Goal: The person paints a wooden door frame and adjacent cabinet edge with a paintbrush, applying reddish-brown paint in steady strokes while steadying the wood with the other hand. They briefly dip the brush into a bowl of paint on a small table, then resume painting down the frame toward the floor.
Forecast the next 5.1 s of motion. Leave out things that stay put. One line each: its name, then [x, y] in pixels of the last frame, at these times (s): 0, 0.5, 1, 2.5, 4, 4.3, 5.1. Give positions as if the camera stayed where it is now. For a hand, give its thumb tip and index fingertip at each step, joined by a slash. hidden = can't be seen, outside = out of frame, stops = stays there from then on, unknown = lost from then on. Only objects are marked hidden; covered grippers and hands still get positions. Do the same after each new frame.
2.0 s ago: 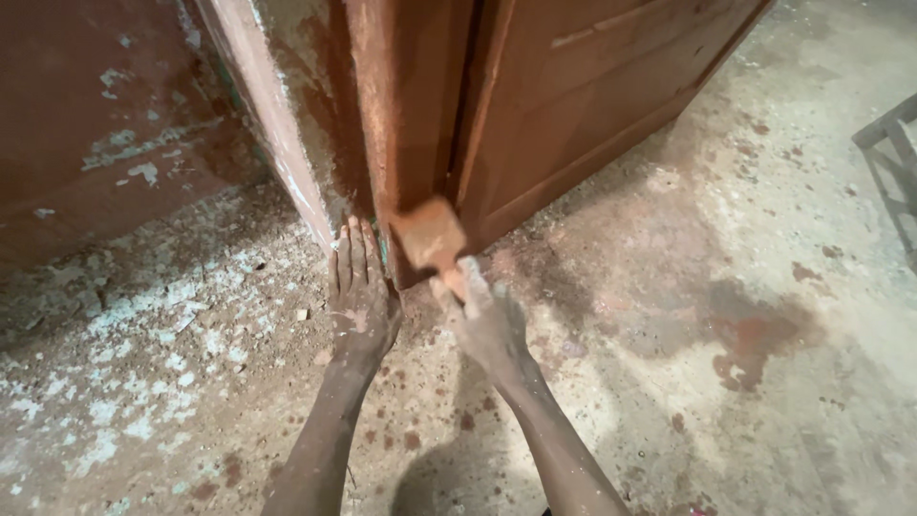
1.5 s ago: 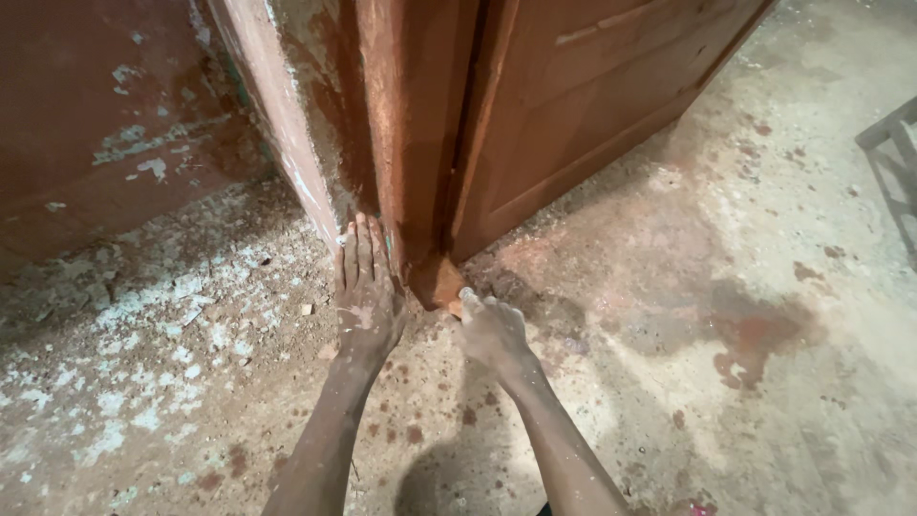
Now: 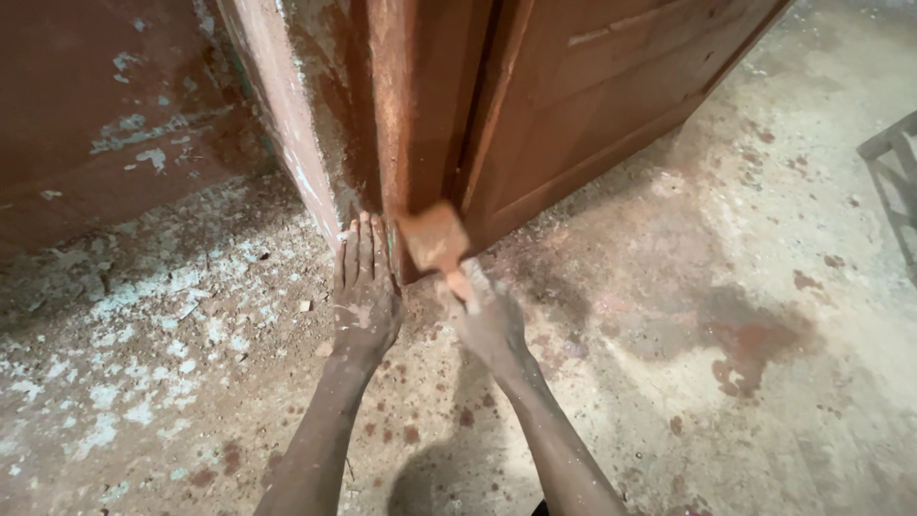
wide paint-covered paintbrush: [437, 241] [434, 282] [435, 244] [396, 290] [436, 276] [451, 210] [462, 231]
left hand: [388, 272]/[379, 220] [394, 275]/[378, 228] [384, 275]/[370, 226] [362, 273]/[324, 220] [391, 285]/[371, 225] [391, 293]/[371, 237] [374, 284]/[335, 228]
right hand: [445, 290]/[453, 297] [442, 313]/[447, 305] [445, 289]/[464, 280] [414, 312]/[422, 311] [435, 302]/[451, 298] [453, 267]/[463, 246] [474, 258]/[459, 273]

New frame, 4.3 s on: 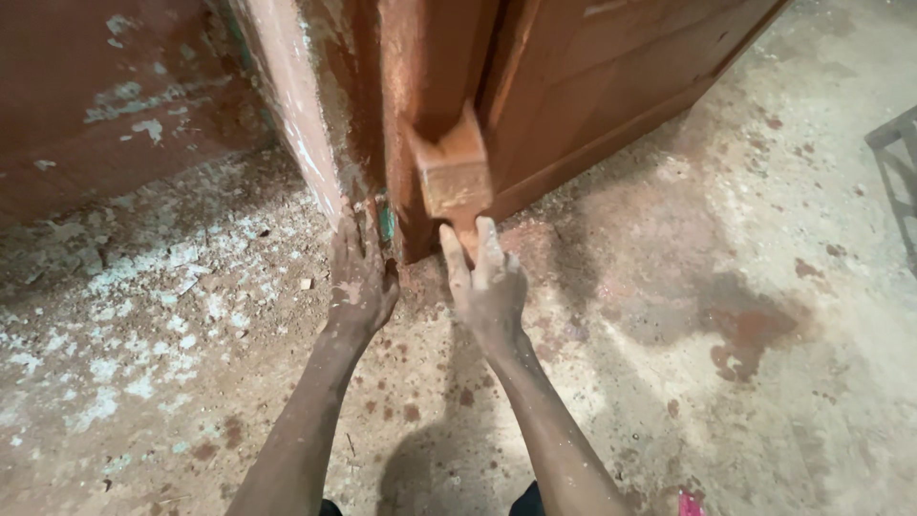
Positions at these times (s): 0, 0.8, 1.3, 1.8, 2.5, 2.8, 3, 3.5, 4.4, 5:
wide paint-covered paintbrush: [456, 188] [465, 210] [384, 247] [441, 226] [491, 213] [393, 233] [450, 219] [432, 245] [454, 195] [441, 213]
left hand: [392, 272]/[373, 214] [376, 263]/[336, 204] [374, 259]/[336, 207] [373, 263]/[337, 204] [379, 266]/[332, 202] [388, 256]/[338, 203] [379, 263]/[340, 209] [397, 256]/[359, 204] [387, 274]/[360, 211] [396, 252]/[374, 202]
right hand: [457, 246]/[467, 226] [478, 238]/[462, 252] [423, 271]/[409, 283] [447, 251]/[431, 273] [485, 238]/[468, 261] [430, 262]/[418, 291] [461, 246]/[440, 269] [435, 284]/[454, 276] [447, 252]/[454, 250] [430, 264]/[455, 242]

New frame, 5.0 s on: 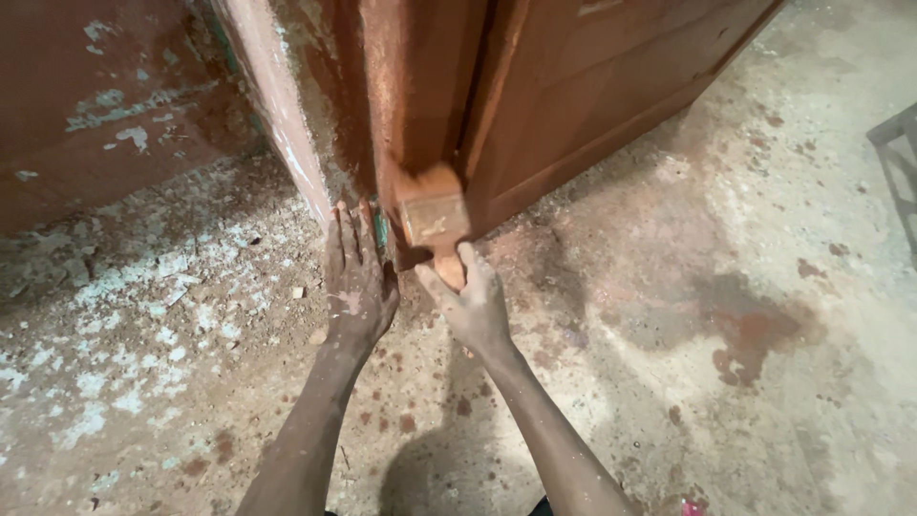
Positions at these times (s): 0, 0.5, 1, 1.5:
wide paint-covered paintbrush: [434, 219] [425, 270] [419, 243] [478, 215]
left hand: [389, 259]/[366, 208] [399, 275]/[361, 209] [404, 262]/[358, 212] [389, 273]/[338, 215]
right hand: [423, 272]/[449, 248] [425, 302]/[438, 309] [425, 291]/[437, 284] [471, 256]/[459, 264]

